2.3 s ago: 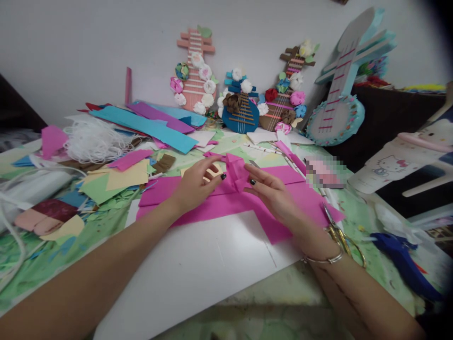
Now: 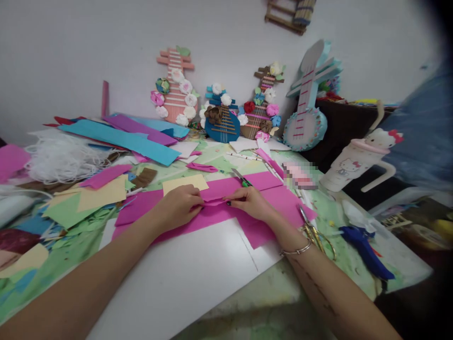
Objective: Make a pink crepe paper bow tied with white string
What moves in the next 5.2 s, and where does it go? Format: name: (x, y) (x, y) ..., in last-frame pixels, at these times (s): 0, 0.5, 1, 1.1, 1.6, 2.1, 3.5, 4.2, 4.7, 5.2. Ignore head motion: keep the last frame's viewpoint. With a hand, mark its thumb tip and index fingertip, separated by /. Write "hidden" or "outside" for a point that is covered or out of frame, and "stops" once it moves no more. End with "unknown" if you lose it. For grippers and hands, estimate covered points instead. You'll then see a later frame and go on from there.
left hand: (202, 205)/(203, 209) (201, 208)/(209, 211) (205, 214)/(205, 213) (205, 214)/(206, 214) (202, 214)/(209, 217) (202, 214)/(205, 213) (205, 208)/(204, 213) (203, 212)/(203, 212) (206, 213)/(219, 214) (202, 214)/(212, 219)
right hand: (229, 203)/(222, 199) (235, 206)/(224, 200) (233, 207)/(225, 205) (235, 207)/(225, 206) (247, 199)/(236, 198) (238, 210)/(226, 210) (230, 206)/(230, 207) (230, 206)/(230, 207) (229, 205)/(221, 212) (230, 206)/(222, 214)

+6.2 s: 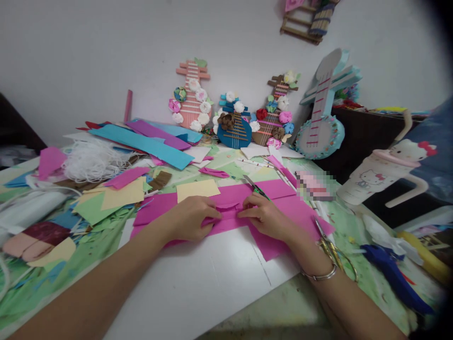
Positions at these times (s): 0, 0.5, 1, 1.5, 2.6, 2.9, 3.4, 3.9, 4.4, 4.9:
pink crepe paper piece: (228, 213) (228, 213) (229, 213) (229, 213) (230, 204) (232, 202) (232, 202) (234, 207) (233, 210) (233, 206)
right hand: (249, 214)/(235, 220) (254, 213)/(240, 220) (250, 216)/(234, 221) (251, 216)/(239, 223) (240, 206)/(237, 195) (241, 205)/(240, 201) (243, 207)/(239, 197) (241, 209)/(238, 204) (241, 210)/(236, 205) (241, 208)/(237, 191)

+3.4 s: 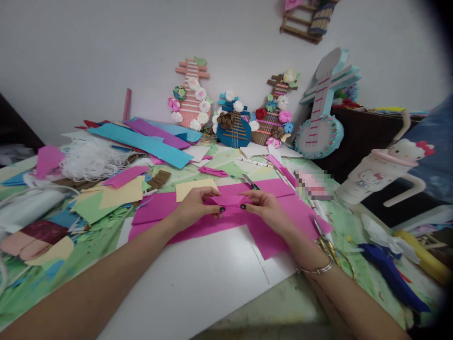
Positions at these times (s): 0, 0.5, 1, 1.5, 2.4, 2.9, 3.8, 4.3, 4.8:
pink crepe paper piece: (231, 201) (233, 206) (232, 209) (232, 205) (233, 206) (233, 204) (233, 202) (234, 210) (233, 209)
left hand: (224, 209)/(223, 199) (229, 209)/(227, 201) (226, 210)/(232, 202) (228, 206)/(230, 195) (222, 207)/(227, 204) (222, 200)/(224, 200) (224, 198)/(221, 199) (230, 213)/(231, 206) (231, 211)/(229, 205)
right hand: (242, 206)/(238, 196) (240, 207)/(237, 203) (240, 209)/(235, 204) (240, 207)/(236, 190) (249, 206)/(245, 202) (252, 202)/(247, 200) (247, 200)/(244, 188) (241, 207)/(238, 191) (238, 205)/(241, 199)

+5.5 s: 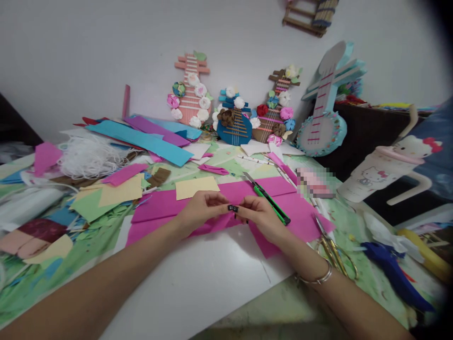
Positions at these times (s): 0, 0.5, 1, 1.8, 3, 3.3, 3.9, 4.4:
pink crepe paper piece: (231, 216) (225, 228) (224, 231) (226, 237) (233, 213) (233, 213) (236, 213) (237, 212)
left hand: (234, 209)/(229, 206) (235, 210)/(229, 209) (234, 211)/(228, 208) (231, 208)/(225, 208) (236, 212)/(233, 215) (234, 217)/(232, 219) (231, 214)/(227, 216) (233, 214)/(231, 214)
right hand: (233, 209)/(238, 215) (229, 223)/(231, 225) (228, 223)/(230, 230) (227, 231)/(239, 235) (238, 204)/(239, 204) (236, 209)/(238, 207) (246, 206)/(245, 206) (247, 206)/(247, 206)

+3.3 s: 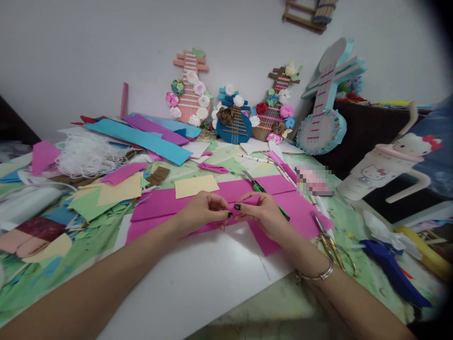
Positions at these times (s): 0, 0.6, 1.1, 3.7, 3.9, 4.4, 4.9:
pink crepe paper piece: (233, 212) (236, 212) (237, 210) (212, 203) (211, 201) (213, 198) (203, 180)
left hand: (234, 215)/(231, 217) (231, 212)/(227, 214) (233, 212)/(230, 213) (214, 188)/(212, 188) (220, 199)/(217, 193) (219, 198)/(214, 200) (211, 181)/(207, 186)
right hand: (236, 207)/(238, 205) (246, 204)/(245, 204) (247, 204)/(246, 205) unknown

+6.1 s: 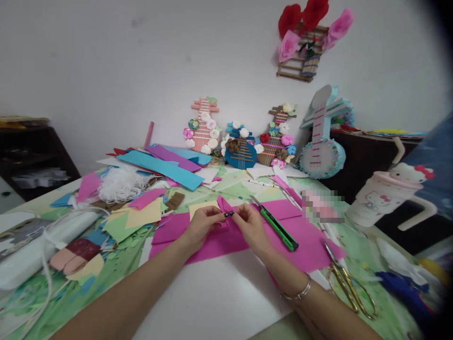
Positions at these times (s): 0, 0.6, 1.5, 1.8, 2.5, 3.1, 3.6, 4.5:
pink crepe paper piece: (228, 218) (229, 218) (234, 221) (235, 223) (231, 222) (229, 226) stops
folded pink crepe paper strip: (228, 210) (230, 211) (236, 215) (236, 218) (234, 215) (230, 222) (228, 224) (229, 226)
left hand: (230, 215)/(224, 216) (232, 219)/(225, 220) (237, 228)/(229, 224) (238, 223)/(233, 221) (228, 219)/(227, 216) (219, 226)/(222, 225) (218, 222)/(222, 224) (221, 230)/(221, 231)
right hand: (233, 213)/(237, 217) (234, 217)/(236, 220) (238, 216)/(244, 221) (237, 214)/(238, 223) (239, 219)/(235, 199) (243, 225)/(236, 221) (241, 225)/(234, 221) (241, 226)/(235, 225)

